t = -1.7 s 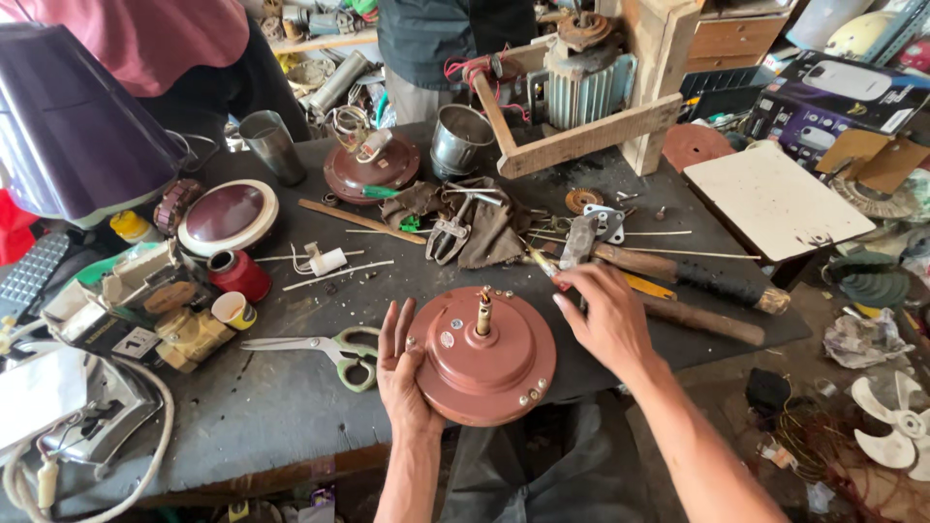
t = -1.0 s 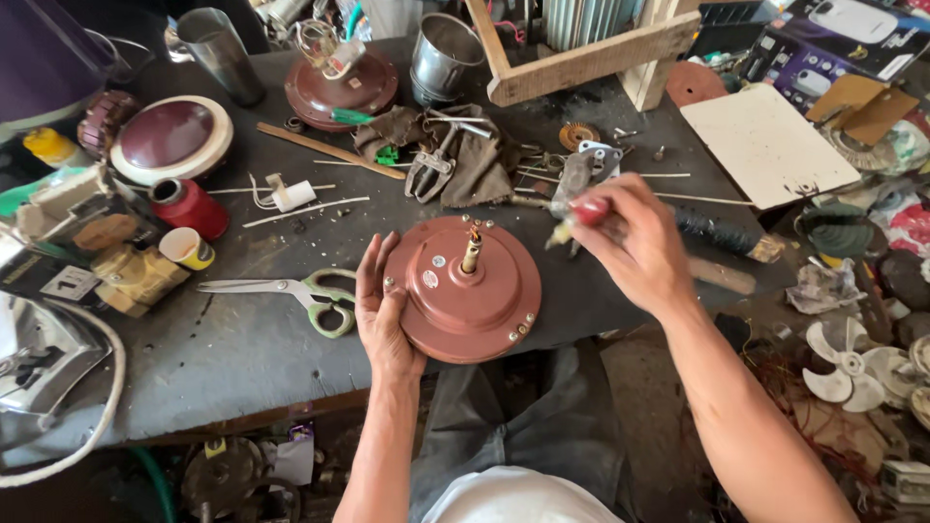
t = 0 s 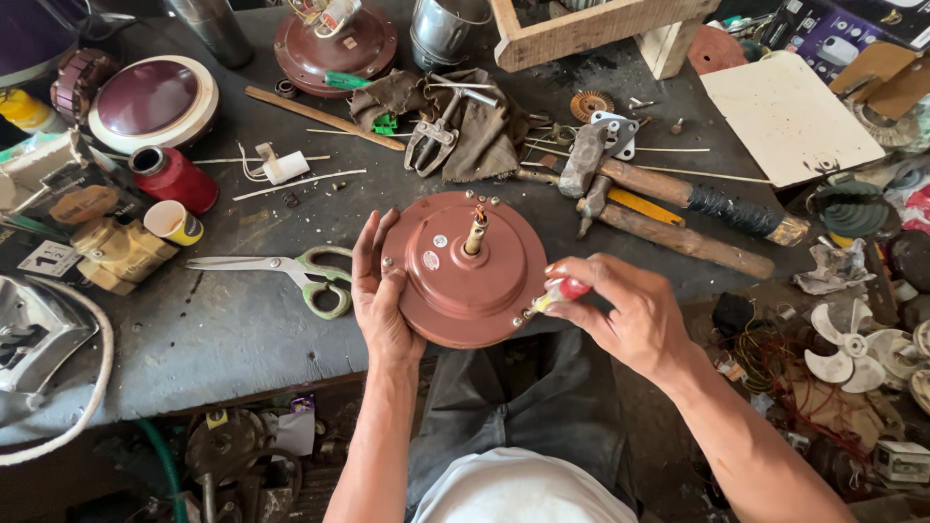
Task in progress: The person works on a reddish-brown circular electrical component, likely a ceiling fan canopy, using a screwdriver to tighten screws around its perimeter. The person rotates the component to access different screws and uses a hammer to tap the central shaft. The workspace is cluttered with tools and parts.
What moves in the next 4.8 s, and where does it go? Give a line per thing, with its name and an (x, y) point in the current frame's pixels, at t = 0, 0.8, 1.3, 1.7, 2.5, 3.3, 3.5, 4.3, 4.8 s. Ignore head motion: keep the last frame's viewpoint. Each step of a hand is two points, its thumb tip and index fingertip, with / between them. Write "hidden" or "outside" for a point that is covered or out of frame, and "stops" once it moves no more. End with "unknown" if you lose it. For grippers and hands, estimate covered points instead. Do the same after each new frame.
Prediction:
small red and yellow tester screwdriver: (557, 295) (529, 311) (459, 191) (522, 181) (489, 187) hidden hidden (520, 177) (520, 177)
right hand: (554, 309)/(562, 268) (552, 304)/(560, 295) (450, 202)/(473, 179) (524, 191)/(525, 170) (490, 189)/(496, 175) (489, 190)/(514, 171) (488, 189)/(499, 180) outside outside

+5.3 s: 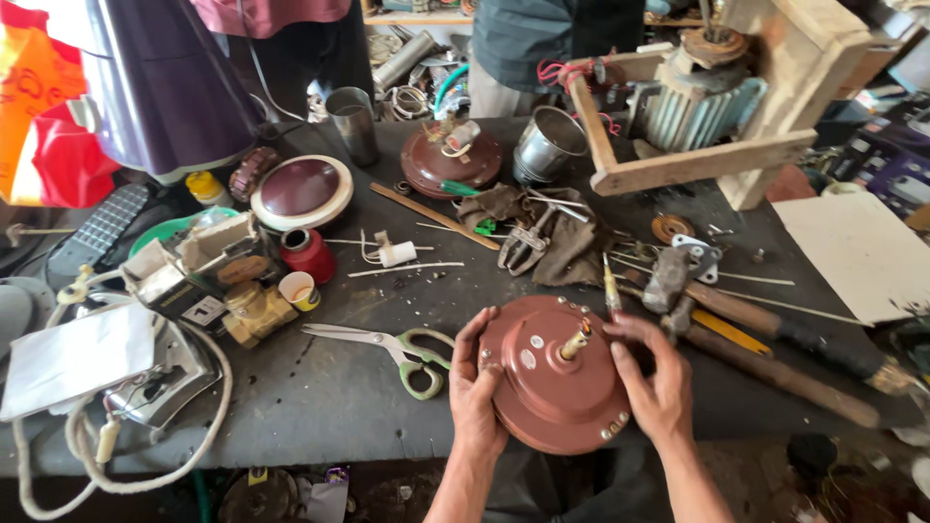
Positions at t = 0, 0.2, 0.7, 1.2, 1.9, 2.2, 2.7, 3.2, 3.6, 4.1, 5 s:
reddish-brown round fan motor housing with shaft: (557, 373) (556, 373) (557, 371) (555, 375) (545, 361) (542, 364) (546, 379) (543, 382) (542, 366) (554, 368) (542, 385)
small red and yellow tester screwdriver: (610, 288) (610, 288) (610, 288) (610, 288) (610, 288) (610, 288) (610, 288) (610, 288) (610, 288) (613, 292) (500, 330)
left hand: (500, 359)/(484, 313) (500, 359)/(485, 314) (502, 361)/(486, 314) (501, 363)/(483, 314) (474, 356)/(472, 299) (448, 351)/(469, 299) (428, 347)/(469, 302) (417, 349)/(467, 300) (481, 352)/(472, 303) (465, 356)/(477, 304) (472, 363)/(478, 305)
right hand: (619, 344)/(621, 318) (619, 343)/(620, 322) (617, 343)/(618, 325) (513, 265)/(506, 251) (476, 257)/(462, 246) (493, 333)/(477, 329) (474, 354)/(437, 349) (465, 359)/(442, 356) (526, 269)/(522, 259) (602, 297)/(608, 274) (506, 344)/(500, 313)

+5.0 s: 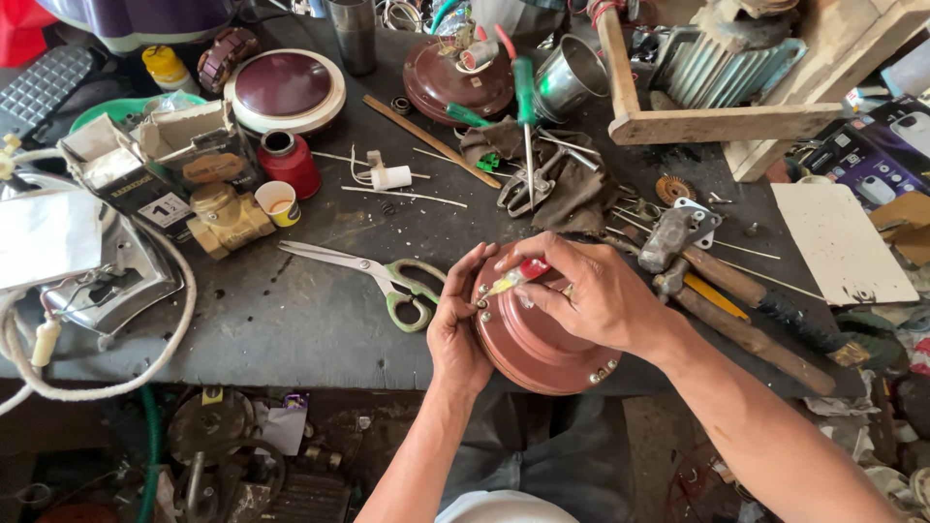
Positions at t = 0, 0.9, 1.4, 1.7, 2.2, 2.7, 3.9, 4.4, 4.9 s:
reddish-brown round fan motor housing with shaft: (541, 337) (555, 343) (558, 326) (560, 329) (562, 335) (565, 365) (553, 364) (547, 367) (539, 361)
small red and yellow tester screwdriver: (516, 276) (501, 286) (494, 307) (500, 305) hidden hidden hidden (495, 315) (502, 318)
left hand: (470, 307)/(482, 247) (482, 305)/(480, 247) (499, 307)/(484, 245) (504, 306)/(486, 242) (509, 311)/(487, 242) (506, 332)/(489, 250) (509, 337)/(492, 247) (511, 340)/(491, 250) (502, 335)/(488, 247)
right hand: (518, 291)/(516, 257) (494, 296)/(507, 276) (501, 301)/(503, 292) (513, 303)/(509, 280) (505, 303)/(496, 291) (498, 328)/(499, 313) (509, 326)/(494, 312) (512, 335)/(506, 318) (501, 328)/(486, 314)

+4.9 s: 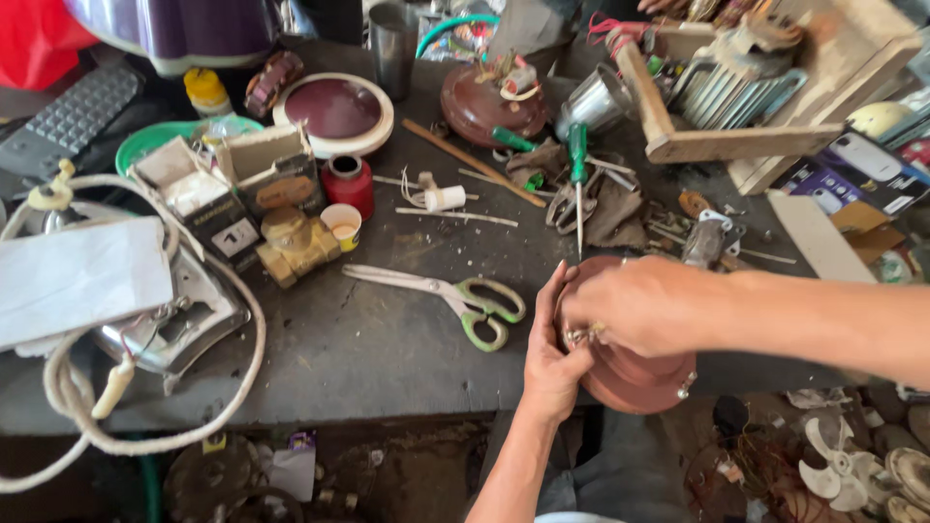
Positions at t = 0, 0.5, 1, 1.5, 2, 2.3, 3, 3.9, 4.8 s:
reddish-brown round fan motor housing with shaft: (632, 370) (625, 338) (645, 364) (640, 350) (635, 358) (667, 365) (654, 367) (651, 346) (648, 334)
small red and yellow tester screwdriver: (590, 331) (587, 330) (584, 329) (613, 256) stops
large green-handled screwdriver: (578, 167) (578, 167) (578, 167) (578, 167) (571, 165) (696, 163) outside (911, 354) (909, 376)
left hand: (595, 348)/(565, 265) (610, 343)/(567, 263) (595, 336)/(558, 267) (583, 343)/(561, 279) (586, 368)/(544, 317) (638, 438)/(584, 372) (669, 315)/(633, 275) (662, 305)/(631, 260) (658, 313)/(634, 258)
right hand: (599, 341)/(578, 328) (606, 346)/(599, 332) (591, 337)/(580, 325) (640, 220)/(637, 203) (575, 181)/(585, 152) (711, 191)/(690, 177) outside outside/(919, 309) outside/(906, 383)

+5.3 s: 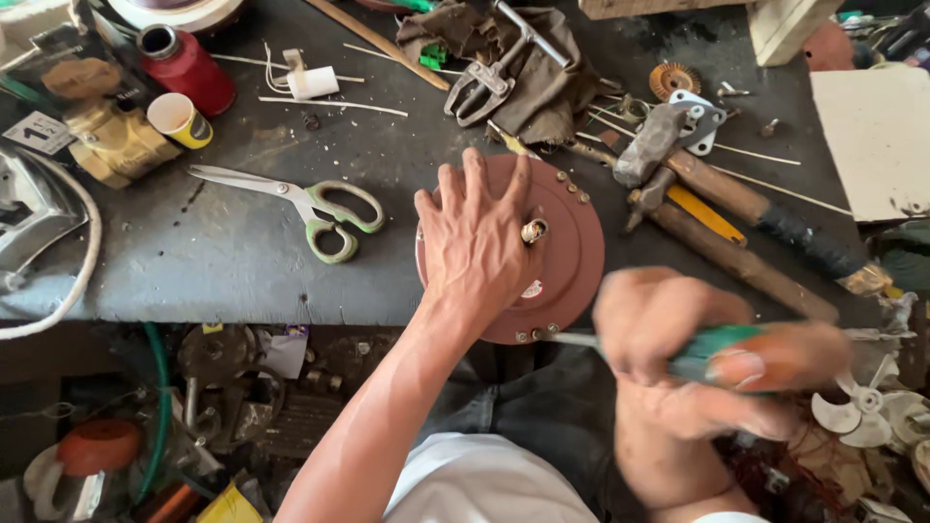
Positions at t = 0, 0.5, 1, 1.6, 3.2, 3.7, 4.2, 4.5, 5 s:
reddish-brown round fan motor housing with shaft: (526, 251) (528, 258) (524, 245) (523, 252) (534, 248) (536, 251) (531, 282) (539, 295) (540, 287)
large green-handled screwdriver: (695, 353) (680, 372) (663, 342) (673, 406) hidden hidden outside outside (923, 312)
left hand: (537, 237)/(518, 155) (535, 223)/(521, 150) (531, 213)/(517, 145) (535, 221)/(523, 148) (541, 224)/(539, 144) (546, 210)/(545, 136) (559, 250)/(543, 169) (563, 257)/(570, 191) (566, 257)/(580, 197)
right hand: (816, 441)/(727, 367) (695, 447)/(700, 421) (763, 394)/(683, 407) (770, 426)/(711, 439) unknown

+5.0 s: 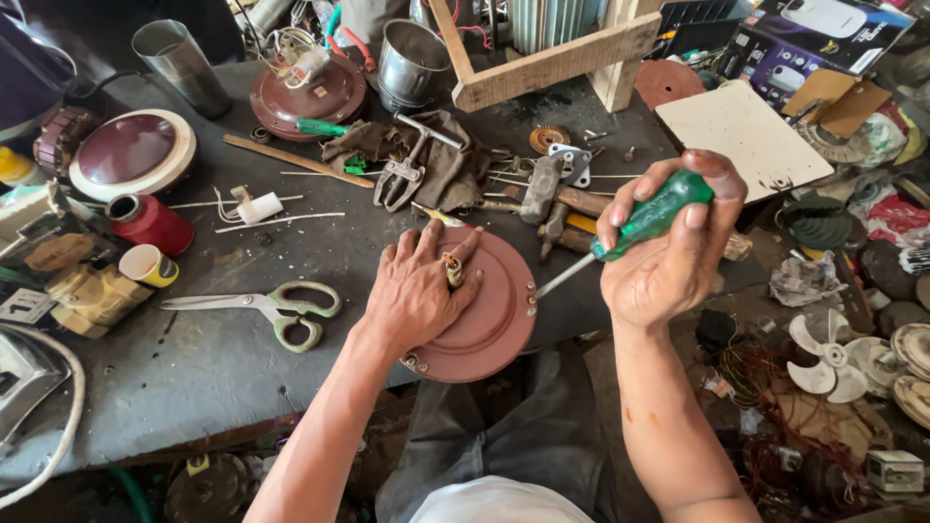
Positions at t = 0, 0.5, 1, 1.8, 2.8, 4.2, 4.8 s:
reddish-brown round fan motor housing with shaft: (466, 305) (465, 300) (463, 298) (462, 289) (459, 278) (458, 285) (454, 286)
large green-handled screwdriver: (639, 222) (626, 226) (625, 218) (621, 214) (583, 180) (599, 187) (584, 189)
left hand: (477, 275)/(477, 228) (476, 273)/(475, 227) (474, 271)/(474, 226) (475, 267)/(475, 222) (470, 259)/(472, 214) stops
right hand: (702, 205)/(693, 169) (690, 218)/(675, 181) (683, 210)/(668, 176) (666, 211)/(654, 186) (629, 182)/(589, 190) (646, 187)/(622, 199) (617, 184)/(590, 222)

